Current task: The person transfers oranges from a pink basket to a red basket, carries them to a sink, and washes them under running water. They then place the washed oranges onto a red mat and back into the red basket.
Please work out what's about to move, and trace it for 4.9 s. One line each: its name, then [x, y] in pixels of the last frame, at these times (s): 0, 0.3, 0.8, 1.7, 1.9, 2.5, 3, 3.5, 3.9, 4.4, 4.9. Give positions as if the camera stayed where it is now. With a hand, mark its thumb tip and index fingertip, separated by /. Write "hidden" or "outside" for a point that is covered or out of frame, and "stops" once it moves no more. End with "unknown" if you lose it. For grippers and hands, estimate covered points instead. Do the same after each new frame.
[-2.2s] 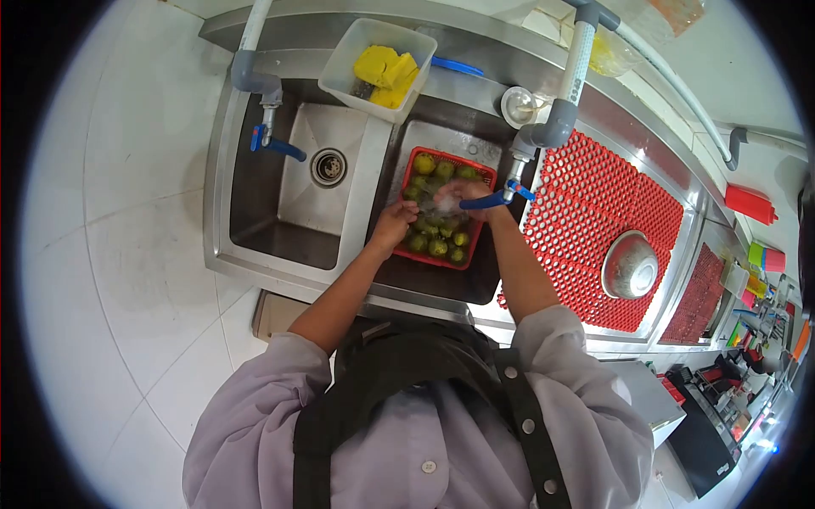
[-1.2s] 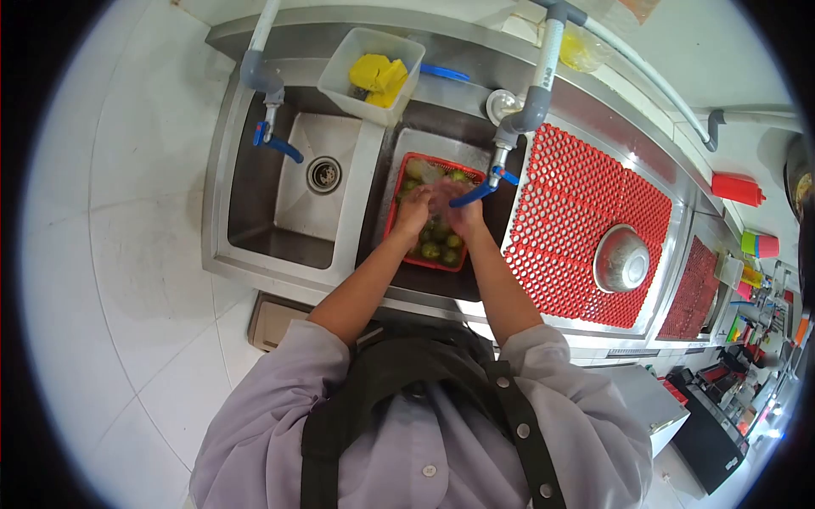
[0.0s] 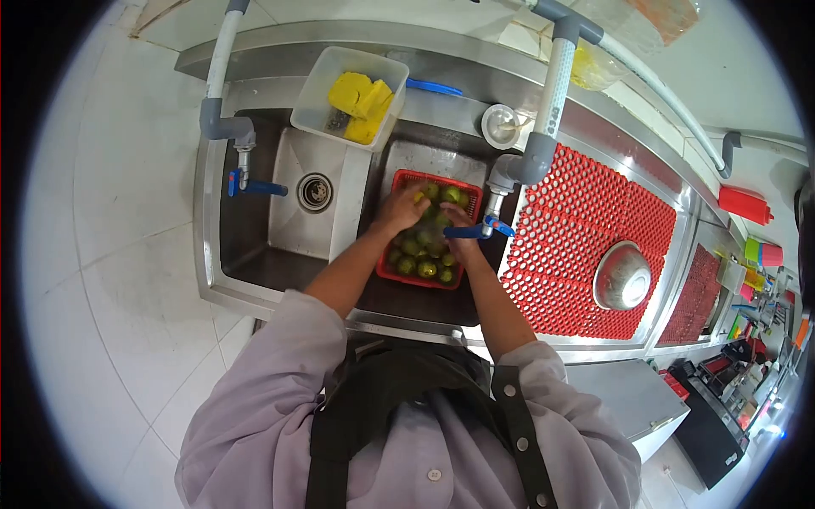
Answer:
dark green orange: hidden hidden [534, 227] [649, 207] stops
yellow orange: hidden hidden [429, 238] [644, 224] stops
green orange: hidden hidden hidden hidden hidden hidden hidden hidden [556, 222] [620, 220] [620, 220]
left hand: [427, 201]/[421, 189] [427, 212]/[433, 216] [431, 226]/[438, 231] [408, 220]/[405, 200] [439, 233]/[438, 225] [437, 215]/[434, 208] [416, 230]/[412, 209] [409, 247]/[412, 221] [448, 237]/[456, 244] [413, 234]/[414, 218] [414, 211]/[417, 197]
right hand: [447, 211]/[441, 207] [458, 221]/[449, 223] [548, 218]/[538, 218] [469, 249]/[460, 241] [449, 224]/[435, 227] [458, 236]/[456, 225] [498, 258]/[504, 238] [430, 248]/[435, 236] [517, 237]/[531, 219] [433, 243]/[436, 230] [459, 231]/[455, 228]

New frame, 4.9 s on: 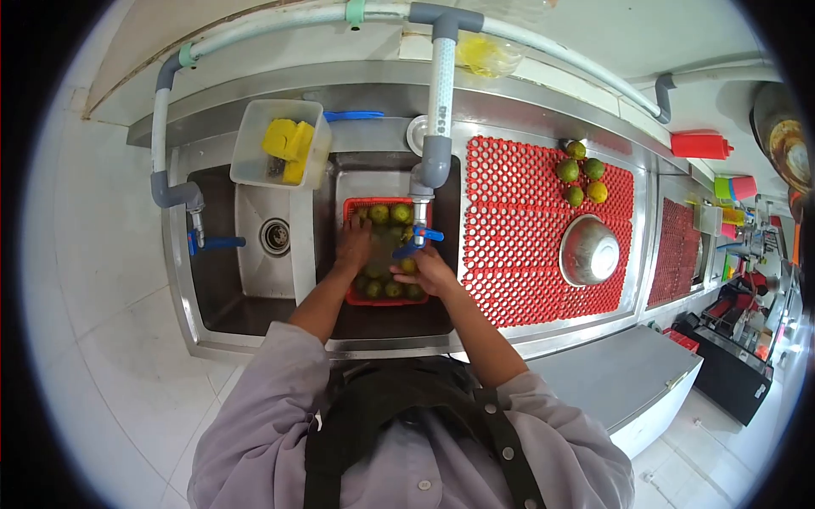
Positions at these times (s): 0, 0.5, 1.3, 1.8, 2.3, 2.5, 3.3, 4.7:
yellow-green orange: [407, 266] [549, 180] stops
green orange: hidden hidden [496, 213] [555, 203] stops
yellow-green orange: hidden hidden hidden [432, 253] [512, 183] stops
green orange: hidden hidden hidden hidden hidden hidden [398, 265] [528, 257]
left hand: [369, 236]/[369, 222] [388, 273]/[390, 251] [393, 237]/[397, 242] [382, 249]/[381, 239] [375, 228]/[377, 204] [379, 234]/[373, 212] [387, 252]/[396, 249] [412, 265]/[415, 268]
right hand: [410, 245]/[407, 243] [407, 280]/[405, 263] [482, 226]/[489, 206] [422, 267]/[433, 237] [405, 255]/[407, 246] [389, 254]/[388, 249] [399, 276]/[409, 248] [471, 254]/[471, 236]

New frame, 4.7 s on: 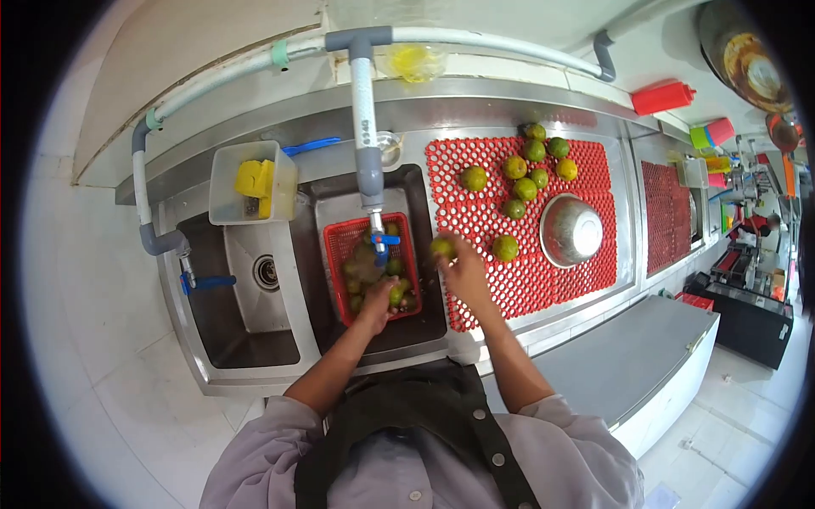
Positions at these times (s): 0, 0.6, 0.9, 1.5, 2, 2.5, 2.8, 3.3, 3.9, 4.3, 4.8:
yellow-green orange: [443, 248] [498, 218] stops
green orange: [395, 294] [479, 245] stops
handful of green oranges: hidden hidden hidden hidden [375, 277] [441, 271] [488, 167] [476, 201] stops
left hand: [395, 276]/[399, 279] [357, 282]/[348, 262] [357, 273]/[354, 239] [367, 259]/[364, 255] [355, 251]/[357, 260] [413, 251]/[439, 252] [491, 170]/[469, 165] [439, 208]/[409, 181] [360, 273]/[355, 256] [383, 260]/[381, 252] [393, 293]/[387, 277]
right hand: [444, 255]/[441, 237] [380, 280]/[381, 264] [368, 268]/[368, 245] [374, 261]/[378, 245] [383, 265]/[383, 257] [457, 267]/[466, 239] [504, 165]/[512, 147] [455, 256]/[459, 238] [352, 258]/[355, 235] [376, 252]/[377, 242] [455, 329]/[447, 311]

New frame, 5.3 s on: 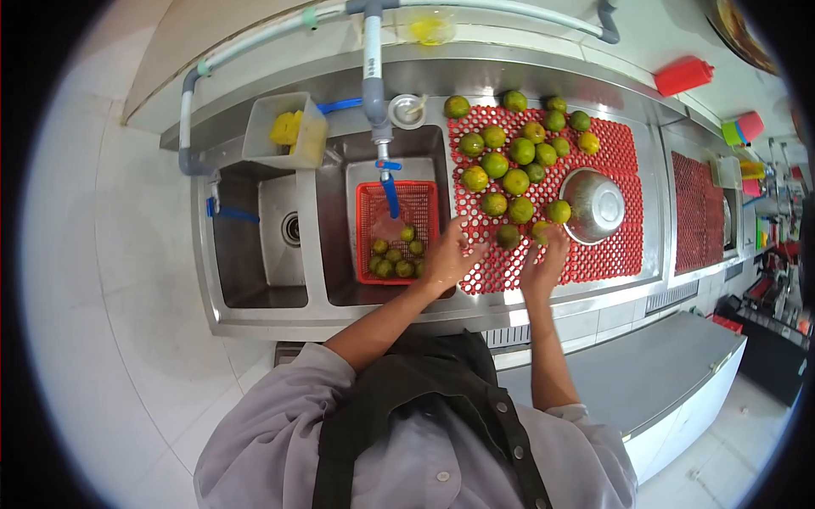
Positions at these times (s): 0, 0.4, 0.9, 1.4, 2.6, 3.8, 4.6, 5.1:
yellow-green orange: hidden hidden hidden hidden hidden hidden [438, 248] [468, 243]
left hand: [481, 250]/[466, 219] [389, 279]/[392, 246] [398, 265]/[395, 241] [396, 261]/[390, 250] [396, 236]/[392, 234] [373, 226]/[376, 223] [432, 241]/[436, 231] [421, 259]/[428, 251]
right hand: [537, 242]/[543, 228] [408, 265]/[397, 240] [410, 264]/[404, 246] [402, 276]/[408, 262] [414, 211]/[403, 230] [401, 219]/[398, 227] [457, 244]/[446, 237] [418, 239]/[414, 230]

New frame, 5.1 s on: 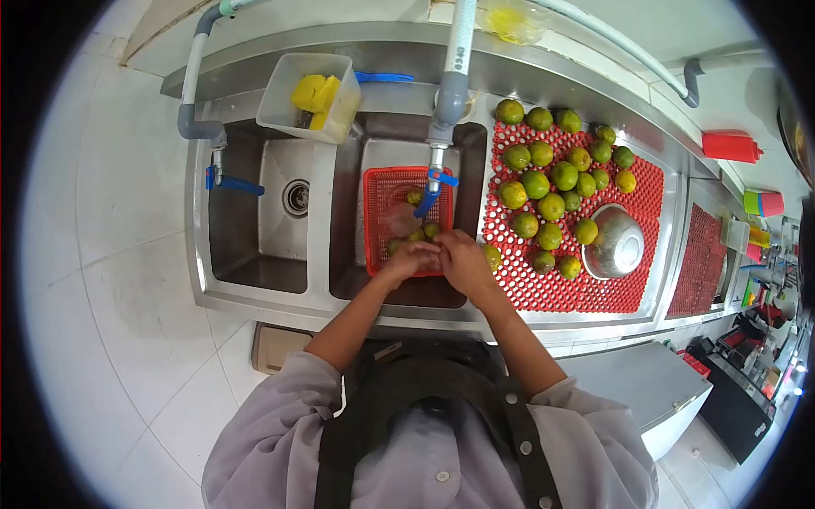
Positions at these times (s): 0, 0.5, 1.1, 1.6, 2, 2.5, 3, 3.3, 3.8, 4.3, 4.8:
yellow-green orange: [490, 258] [526, 256] stops
green orange: hidden hidden [430, 275] [504, 263] [505, 273] stops
yellow-green orange: hidden hidden [450, 260] [570, 229] stops
left hand: [436, 263]/[444, 254] [426, 207]/[413, 188] [438, 271]/[452, 268] [505, 267]/[506, 250] [390, 228]/[385, 226] [397, 229]/[397, 224] [408, 217]/[406, 205] [403, 243]/[398, 217] [405, 238]/[399, 218] [410, 233]/[405, 227] [423, 230]/[419, 219]
right hand: [443, 249]/[440, 238] [426, 253]/[422, 250] [457, 256]/[448, 246] [563, 254]/[565, 250] [409, 257]/[412, 237] [408, 222]/[412, 206] [415, 228]/[415, 219] [411, 238]/[411, 230] [414, 238]/[413, 222] [405, 229]/[407, 210] [415, 227]/[417, 204]

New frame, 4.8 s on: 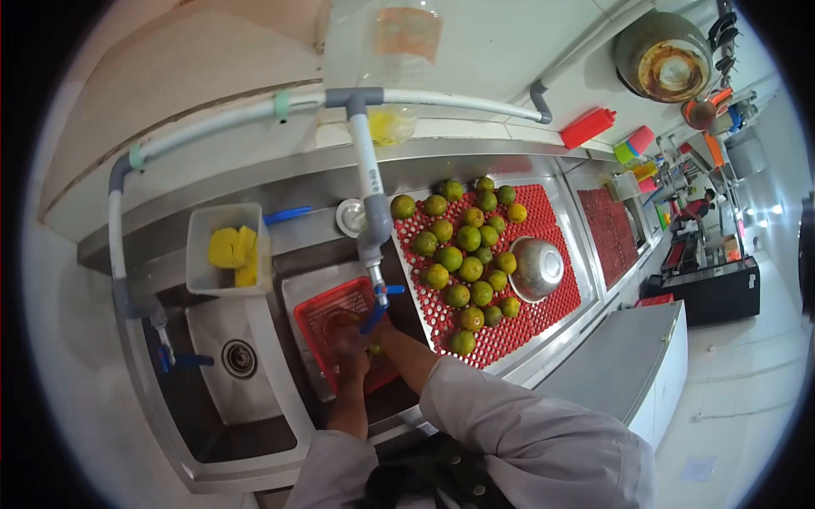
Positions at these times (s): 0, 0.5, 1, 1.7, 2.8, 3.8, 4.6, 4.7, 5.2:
red plastic basket: [349, 336] [349, 336] [349, 336] [349, 341] [383, 404] [609, 292] [595, 248] [589, 243] [582, 225]
steel bowl: [535, 268] [535, 268] [535, 268] [535, 268] [535, 268] [564, 274] [578, 228] [586, 226] [596, 227]
yellow-green orange: hidden [353, 374] [530, 339] [525, 320] stops
handful of yellow-green oranges: hidden [446, 372] [567, 288] [561, 290] [561, 290] [561, 290] [561, 290] [561, 290] [570, 289]
left hand: [367, 344]/[359, 336] [368, 386]/[354, 376] [536, 353]/[538, 329] [384, 384]/[377, 375] [451, 472]/[427, 471] [600, 288]/[607, 259] [585, 229]/[581, 214] [590, 236]/[582, 224] [579, 295]/[575, 281]
right hand: [359, 345]/[351, 324] [450, 385]/[449, 341] [562, 288]/[575, 270] [511, 350]/[513, 332] [519, 396]/[512, 391] [641, 325]/[634, 315] [637, 277]/[628, 266] [633, 271]/[625, 262] [632, 254]/[623, 243]

